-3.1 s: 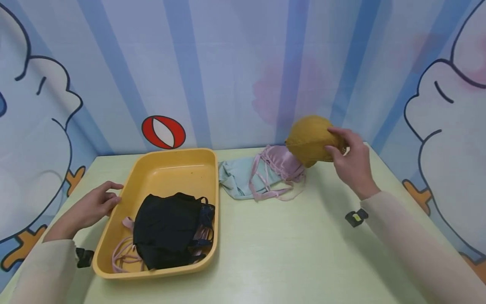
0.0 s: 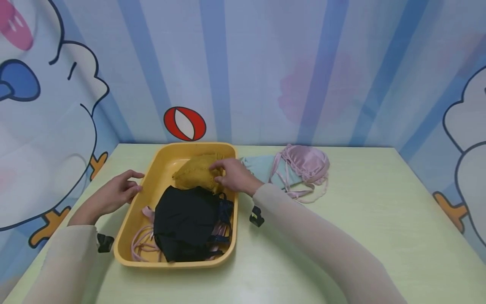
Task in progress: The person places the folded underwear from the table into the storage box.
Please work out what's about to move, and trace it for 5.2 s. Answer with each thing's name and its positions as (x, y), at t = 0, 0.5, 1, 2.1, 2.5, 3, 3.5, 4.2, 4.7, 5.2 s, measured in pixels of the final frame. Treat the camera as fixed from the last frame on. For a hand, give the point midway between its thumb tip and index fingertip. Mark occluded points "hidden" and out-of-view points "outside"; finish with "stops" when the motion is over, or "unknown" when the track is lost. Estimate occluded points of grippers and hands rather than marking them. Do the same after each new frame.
pink satin bra: (306, 165) (306, 165) (306, 165) (306, 165) (321, 169) (321, 171) (328, 169) (342, 163) (360, 146) (311, 121)
right hand: (214, 172) (239, 155) (277, 150) (315, 155) (310, 158) (309, 161) (308, 156) (302, 148) (297, 133) (292, 118)

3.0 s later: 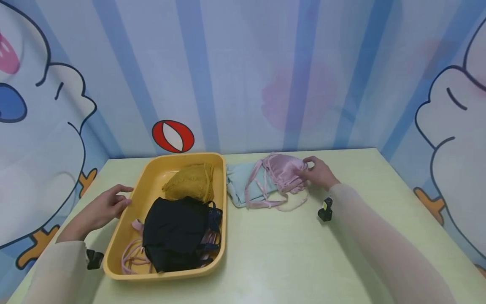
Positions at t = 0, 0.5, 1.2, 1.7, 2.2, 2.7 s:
pink satin bra: (286, 171) (285, 169) (284, 163) (275, 144) (263, 127) (230, 114)
right hand: (295, 165) (294, 160) (287, 153) (279, 138) (270, 124) (241, 117)

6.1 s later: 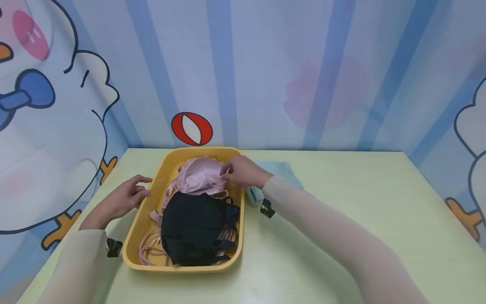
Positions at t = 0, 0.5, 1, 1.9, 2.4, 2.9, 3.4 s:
light blue folded underwear: (274, 175) (274, 175) (274, 175) (274, 175) (270, 179) (279, 156) (264, 136)
right hand: (222, 176) (236, 166) (264, 160) (270, 170) (269, 161) (280, 142) (266, 124)

